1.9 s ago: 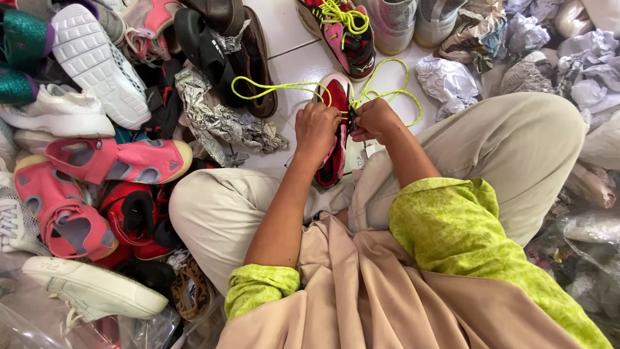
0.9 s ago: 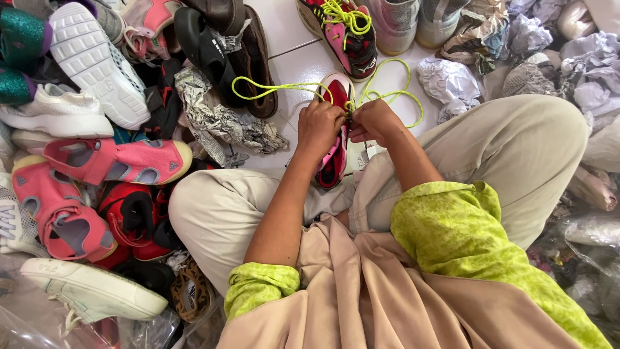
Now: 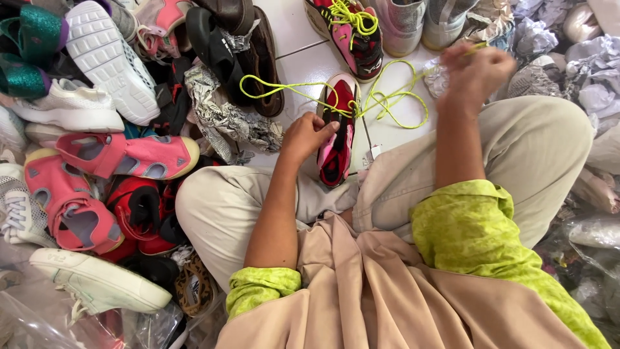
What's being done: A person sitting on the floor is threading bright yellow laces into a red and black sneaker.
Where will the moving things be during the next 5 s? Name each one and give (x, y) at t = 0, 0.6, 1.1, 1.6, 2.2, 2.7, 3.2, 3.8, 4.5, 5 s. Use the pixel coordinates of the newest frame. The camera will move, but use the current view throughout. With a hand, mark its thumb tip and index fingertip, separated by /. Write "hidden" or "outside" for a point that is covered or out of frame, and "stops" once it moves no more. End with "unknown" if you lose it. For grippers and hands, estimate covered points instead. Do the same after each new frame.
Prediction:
bright yellow shoelace: (373, 103) (353, 105) (382, 99) (392, 91) (392, 96) (394, 92) (389, 98) (393, 92) (384, 94) (396, 87)
left hand: (338, 122)/(322, 127) (332, 124)/(324, 117) (324, 124)/(326, 118) (324, 124)/(324, 115) (332, 120)/(322, 103) (327, 119)/(324, 105) (318, 121)/(324, 109) (320, 120)/(325, 109) (319, 122)/(331, 102) (332, 110)/(338, 107)
right hand: (487, 50)/(491, 49) (362, 124)/(362, 116) (456, 51)/(464, 50) (366, 122)/(369, 118) (446, 84)/(461, 68) (362, 123)/(361, 116) (413, 107)/(415, 105) (387, 118)/(378, 112) (393, 114)/(396, 108) (364, 117)/(360, 116)

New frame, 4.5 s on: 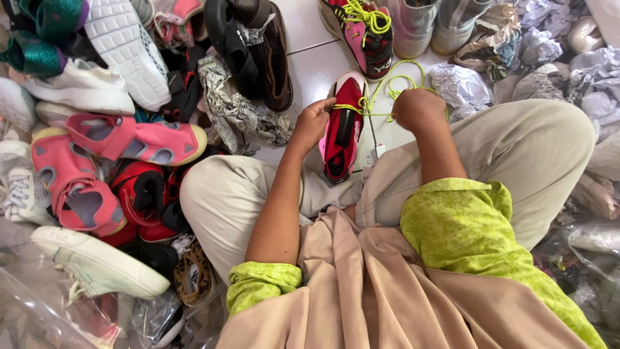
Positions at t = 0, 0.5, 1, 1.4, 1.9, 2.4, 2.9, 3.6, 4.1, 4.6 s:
bright yellow shoelace: (390, 95) (403, 89) (398, 88) (401, 89) (401, 91) (405, 92) (381, 123) (372, 112) (375, 90) (373, 92)
left hand: (327, 118)/(340, 100) (339, 108)/(345, 106) (341, 109)/(344, 108) (345, 100)/(330, 99) (323, 115)/(328, 107) (327, 116)/(331, 107) (325, 116)/(328, 108) (334, 85)/(338, 93) (306, 92)/(305, 87) (375, 116)/(376, 122)
right hand: (399, 115)/(401, 110) (370, 117)/(366, 116) (371, 113)/(366, 115) (371, 119)/(367, 118) (375, 117)/(369, 117) (371, 106)/(369, 104) (359, 86)/(358, 90) (354, 82)/(357, 86) (427, 28)/(428, 30) (383, 47)/(384, 49)

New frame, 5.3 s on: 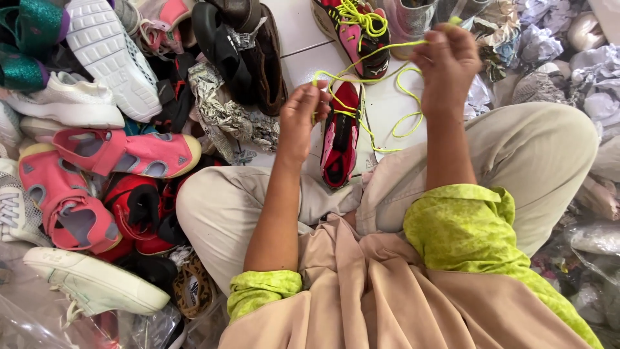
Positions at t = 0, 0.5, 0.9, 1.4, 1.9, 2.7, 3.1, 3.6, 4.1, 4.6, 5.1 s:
bright yellow shoelace: (368, 87) (372, 59) (370, 63) (371, 76) (365, 90) (379, 80) (378, 80) (378, 81) (378, 81) (332, 112) (320, 118)
left hand: (316, 90)/(325, 85) (318, 100)/(329, 87) (332, 101)/(342, 95) (324, 97)/(324, 91) (332, 115)/(331, 116) (317, 117)/(324, 118) (316, 116)/(322, 113) (315, 117)/(320, 110) (321, 119)/(318, 108) (161, 114)/(155, 103) (296, 109)/(304, 92)
right hand: (431, 35)/(438, 30) (501, 41)/(504, 34) (399, 59)/(432, 37) (359, 94)/(355, 88) (363, 86)/(355, 72) (347, 103)/(342, 102) (337, 112)/(337, 110) (332, 115)/(335, 117) (335, 119)/(335, 117) (354, 106)/(344, 100) (334, 108)/(324, 101)

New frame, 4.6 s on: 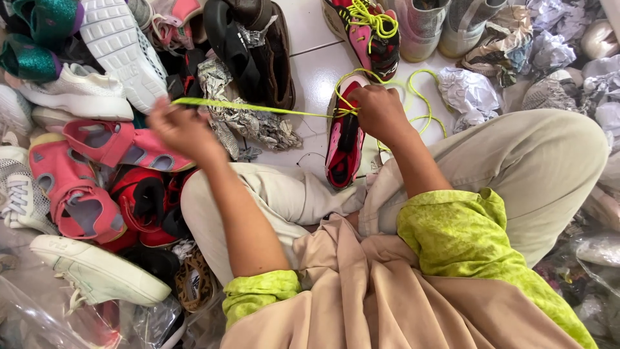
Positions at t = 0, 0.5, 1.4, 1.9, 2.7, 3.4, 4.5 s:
bright yellow shoelace: (339, 112) (327, 118) (335, 117) (334, 117) (344, 108) (338, 116) (347, 113)
left hand: (170, 109)/(164, 97) (303, 108)/(312, 91) (268, 111)/(265, 116) (222, 107)/(221, 101) (333, 128)/(331, 121) (225, 140)/(231, 145) (328, 125)/(331, 117)
right hand: (362, 108)/(351, 101) (342, 108)/(332, 101) (364, 104)/(358, 87) (371, 96)/(370, 85) (372, 128)/(369, 124) (380, 129)/(370, 123) (373, 126)/(368, 119)

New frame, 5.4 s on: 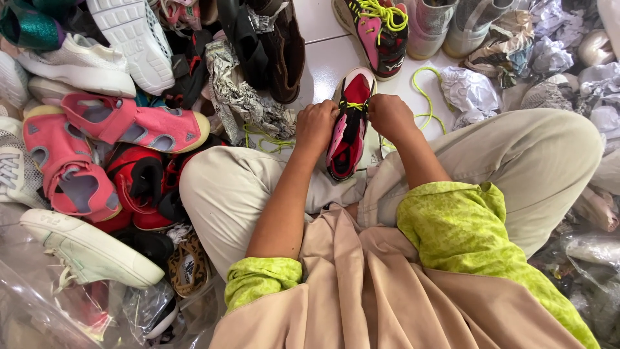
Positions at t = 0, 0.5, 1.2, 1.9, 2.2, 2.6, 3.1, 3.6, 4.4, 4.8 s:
left hand: (338, 112)/(334, 111) (325, 110)/(328, 112) (322, 117)/(327, 118) (333, 112)/(329, 117) (327, 112)/(327, 114) (327, 108)/(327, 110) (327, 107)/(324, 109) (322, 105)/(323, 110) stops
right hand: (373, 116)/(370, 113) (381, 120)/(371, 112) (377, 118)/(371, 116) (370, 116)/(369, 113) (373, 113)/(367, 111) (373, 108)/(365, 105) (373, 107)/(361, 104) (371, 108)/(367, 105) (406, 65)/(405, 57) (414, 80)/(411, 68)

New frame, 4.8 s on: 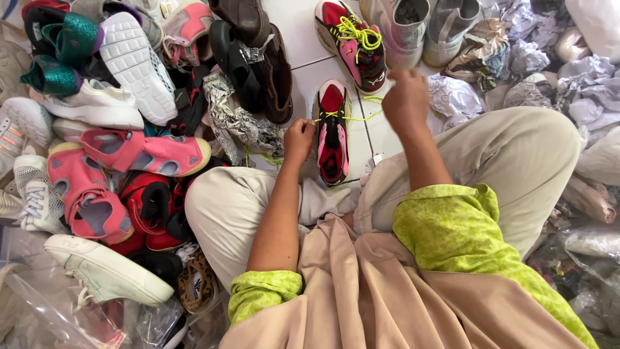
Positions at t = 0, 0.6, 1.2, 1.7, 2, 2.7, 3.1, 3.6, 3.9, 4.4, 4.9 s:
bright yellow shoelace: (339, 115) (334, 115) (335, 118) (336, 116) (348, 119) (355, 96) (359, 109) (337, 32) (440, 57) (395, 108) (376, 103)
left hand: (312, 121)/(314, 125) (310, 120)/(311, 121) (312, 122)/(314, 126) (307, 125)/(308, 117) (348, 107)/(347, 87) (341, 111)/(340, 104) (358, 102)/(362, 84) (289, 48)/(295, 42) (419, 81)/(429, 84) (396, 133)/(396, 114) (348, 112)/(350, 106)
right hand: (394, 87)/(389, 77) (351, 118)/(348, 113) (355, 117)/(360, 121) (361, 90)/(362, 95) (342, 106)/(340, 109) (384, 63)/(385, 73) (359, 87)/(359, 93) (414, 38)/(422, 62) (473, 16)/(457, 41) (412, 50)/(403, 53) (407, 61)/(411, 58)

